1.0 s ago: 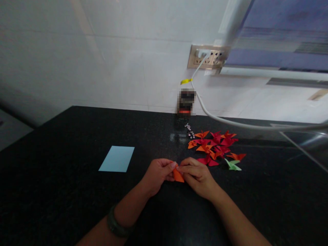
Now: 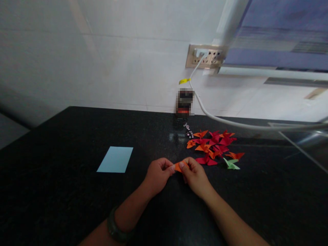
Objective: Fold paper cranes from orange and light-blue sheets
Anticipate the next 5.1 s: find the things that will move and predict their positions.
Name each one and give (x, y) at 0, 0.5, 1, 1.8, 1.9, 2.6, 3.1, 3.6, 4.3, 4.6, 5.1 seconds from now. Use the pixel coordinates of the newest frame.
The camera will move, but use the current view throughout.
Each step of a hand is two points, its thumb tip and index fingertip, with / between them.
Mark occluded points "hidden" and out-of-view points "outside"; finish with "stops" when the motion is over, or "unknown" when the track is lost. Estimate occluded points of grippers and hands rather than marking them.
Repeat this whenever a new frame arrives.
partly folded orange paper: (178, 167) (178, 162) (178, 171) (178, 176) (178, 176) (179, 168) (180, 172) (179, 167) (178, 174) stops
left hand: (175, 167)/(174, 170) (179, 167)/(180, 168) (179, 169)/(176, 169) (177, 166)/(176, 168) (177, 166)/(176, 168) (178, 167)/(172, 158) (181, 170)/(179, 169) (179, 168)/(180, 169) (178, 168)/(176, 166) (177, 169)/(177, 168) (177, 166)/(177, 171)
right hand: (181, 162)/(182, 168) (181, 164)/(179, 163) (179, 167)/(180, 168) (183, 173)/(177, 177) (182, 171)/(178, 172) (185, 161)/(184, 171) (182, 166)/(182, 167) (179, 168)/(183, 169) (179, 169)/(179, 165) (182, 170)/(179, 169) (179, 167)/(178, 167)

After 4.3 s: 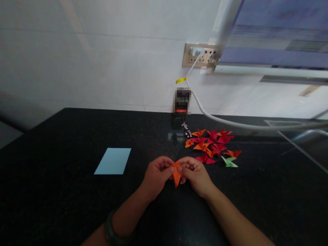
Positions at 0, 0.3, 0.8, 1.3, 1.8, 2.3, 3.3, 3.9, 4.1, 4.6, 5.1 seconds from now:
partly folded orange paper: (177, 174) (178, 176) (176, 175) (176, 173) (176, 167) (175, 163) (174, 163) (176, 160) stops
left hand: (176, 168)/(175, 166) (176, 169)/(175, 168) (176, 166)/(176, 171) (176, 166)/(177, 170) (175, 172)/(176, 171) (174, 161)/(175, 165) (176, 167)/(176, 160) (175, 163)/(178, 162) (174, 162)/(178, 160) stops
right hand: (178, 168)/(177, 165) (180, 170)/(178, 168) (177, 167)/(177, 167) (177, 165)/(178, 170) (180, 162)/(179, 157) (177, 164)/(178, 166) (181, 161)/(180, 165) (183, 161)/(181, 155) (182, 162)/(178, 153) (182, 163)/(177, 155) (182, 163)/(178, 156)

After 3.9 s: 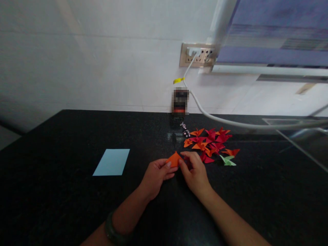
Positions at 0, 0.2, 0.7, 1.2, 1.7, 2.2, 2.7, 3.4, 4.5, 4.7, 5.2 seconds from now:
partly folded orange paper: (174, 160) (174, 159) (174, 159) (174, 159) (175, 160) (174, 161) (174, 163) (175, 170) (172, 166) (171, 165) (175, 167)
left hand: (174, 163)/(176, 161) (173, 162)/(176, 160) (173, 162)/(176, 158) (173, 162)/(175, 158) (175, 164)/(178, 160) (174, 167)/(176, 160) (175, 165)/(178, 159) (172, 162)/(177, 160) (172, 161)/(174, 161) (171, 159)/(173, 160) (175, 164)/(176, 169)
right hand: (181, 160)/(180, 155) (181, 162)/(177, 153) (180, 163)/(176, 155) (181, 163)/(176, 156) (182, 161)/(179, 160) (177, 169)/(172, 165) (175, 170)/(168, 168) (175, 165)/(178, 162) (177, 165)/(174, 158) (178, 160)/(176, 163) (177, 162)/(178, 166)

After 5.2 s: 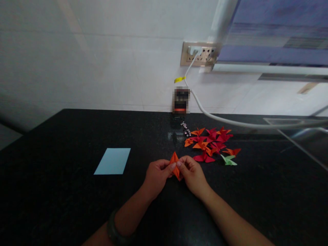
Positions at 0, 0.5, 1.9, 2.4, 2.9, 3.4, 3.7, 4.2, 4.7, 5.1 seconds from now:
partly folded orange paper: (175, 166) (173, 169) (175, 170) (173, 164) (172, 166) (173, 165) (174, 164) (174, 166) (174, 164) (168, 162)
left hand: (176, 164)/(177, 169) (174, 164)/(173, 169) (175, 164)/(174, 163) (166, 154)/(172, 156) (177, 168)/(180, 159) (180, 175)/(183, 169) (176, 166)/(181, 169) (177, 169)/(183, 161) (172, 168)/(176, 156) (176, 165)/(175, 156)
right hand: (178, 161)/(179, 166) (174, 165)/(176, 169) (175, 165)/(177, 169) (177, 167)/(179, 172) (178, 169)/(174, 167) (180, 165)/(177, 162) (181, 162)/(178, 163) (180, 160)/(178, 165) (178, 164)/(180, 167) (177, 172)/(179, 175)

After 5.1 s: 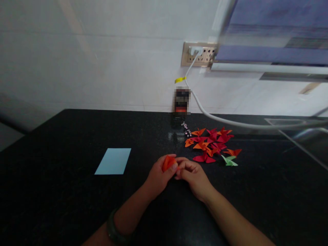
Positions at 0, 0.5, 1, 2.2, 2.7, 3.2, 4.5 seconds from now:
partly folded orange paper: (169, 163) (172, 167) (175, 173) (177, 166) (172, 165) (172, 164) (176, 171)
left hand: (176, 165)/(175, 156) (171, 161)/(176, 156) (175, 165)/(181, 158) (178, 163)/(182, 167) (171, 161)/(174, 164) (172, 164)/(175, 165) (174, 163)/(176, 168)
right hand: (178, 172)/(180, 175) (174, 168)/(175, 174) (173, 166)/(173, 173) (179, 164)/(179, 165) (176, 166)/(177, 163) (177, 168)/(176, 171) (177, 162)/(178, 166)

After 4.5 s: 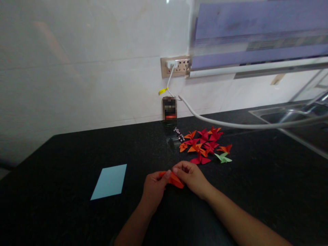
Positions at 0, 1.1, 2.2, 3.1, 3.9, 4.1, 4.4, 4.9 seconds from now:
partly folded orange paper: (173, 179) (173, 170) (174, 173) (172, 170) (174, 173) (174, 177) (170, 169) (170, 170)
left hand: (171, 171)/(174, 176) (173, 172)/(173, 171) (174, 174)/(174, 174) (170, 172)/(172, 170) (171, 174)/(173, 177) (172, 174)/(173, 176) (165, 166)/(170, 171) (169, 171)/(173, 172)
right hand: (173, 169)/(175, 173) (174, 171)/(176, 177) (182, 160)/(175, 170) (173, 171)/(175, 171) (172, 173)/(175, 171) (174, 170)/(178, 174) (177, 176)/(171, 175) (174, 171)/(175, 174)

